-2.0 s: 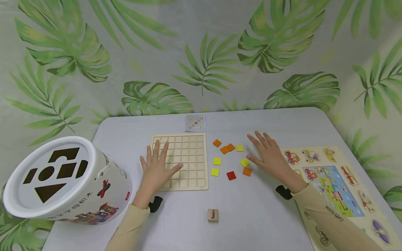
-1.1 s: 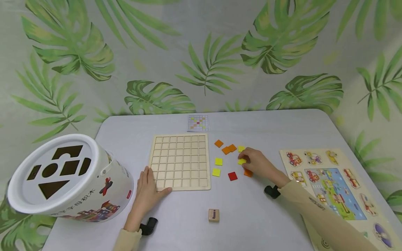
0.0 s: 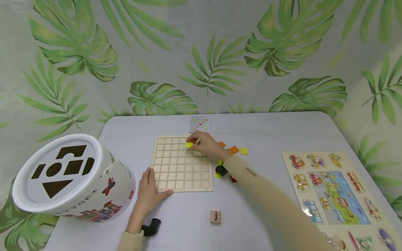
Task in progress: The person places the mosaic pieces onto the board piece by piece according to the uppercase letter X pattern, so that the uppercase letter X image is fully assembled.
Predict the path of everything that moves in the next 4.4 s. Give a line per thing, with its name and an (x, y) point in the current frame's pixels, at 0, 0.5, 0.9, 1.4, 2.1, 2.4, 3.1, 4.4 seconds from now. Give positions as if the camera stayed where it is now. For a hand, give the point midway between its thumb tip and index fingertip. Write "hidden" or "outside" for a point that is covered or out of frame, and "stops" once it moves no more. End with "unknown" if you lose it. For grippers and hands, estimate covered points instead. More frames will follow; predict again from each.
yellow square tile: (189, 145) (168, 147) stops
right hand: (191, 145) (171, 146) (171, 146) (187, 140) (171, 147) stops

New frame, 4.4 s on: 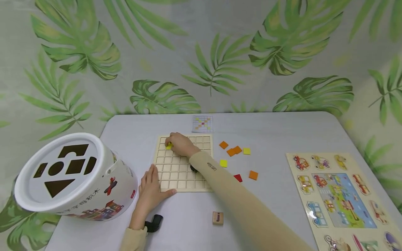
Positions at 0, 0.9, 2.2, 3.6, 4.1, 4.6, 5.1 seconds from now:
orange square tile: (224, 145) (224, 145) (199, 145) stops
yellow square tile: (247, 151) hidden hidden (194, 149) (176, 153) stops
right hand: (172, 147) (225, 146) (219, 143) (196, 151) (179, 153) (188, 147) (228, 146)

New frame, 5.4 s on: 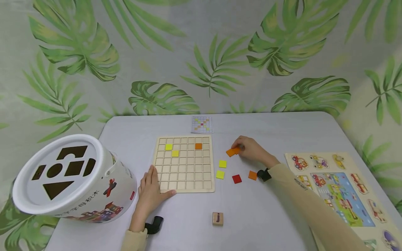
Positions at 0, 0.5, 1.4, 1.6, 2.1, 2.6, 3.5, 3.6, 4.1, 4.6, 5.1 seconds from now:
orange square tile: (237, 150) (225, 147) (191, 152) stops
red square tile: (237, 178) (237, 178) (237, 178) (237, 178) (237, 178) (235, 177) (184, 161) stops
orange square tile: (230, 153) (230, 153) (230, 153) (230, 153) (230, 153) (230, 153) (230, 153) (230, 153) (230, 153) (230, 153) (216, 152)
right hand: (237, 150) (225, 148) (194, 152) (206, 149) (240, 167) (237, 177) (188, 161) (186, 161) (196, 155) (233, 153) (218, 153)

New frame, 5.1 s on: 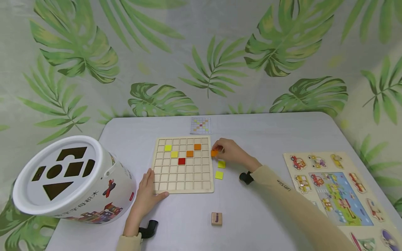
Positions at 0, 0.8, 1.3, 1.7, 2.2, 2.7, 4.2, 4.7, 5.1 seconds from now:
orange square tile: (215, 153) (173, 169) stops
yellow square tile: (222, 165) (222, 165) (222, 165) (222, 165) (221, 164) (214, 160) (190, 168) stops
orange square tile: (251, 176) (251, 176) (251, 176) (251, 176) (251, 176) hidden hidden (247, 174) (216, 172)
right hand: (217, 154) (176, 170) (180, 167) (217, 158) (224, 165) (216, 160) (240, 171) (250, 174) (218, 173)

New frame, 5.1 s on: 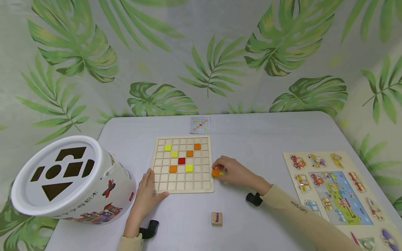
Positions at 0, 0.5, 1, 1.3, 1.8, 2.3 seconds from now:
orange square tile: (215, 172) (175, 177) (164, 178) stops
right hand: (218, 173) (178, 175) (168, 176) (169, 176) (193, 166) (221, 175)

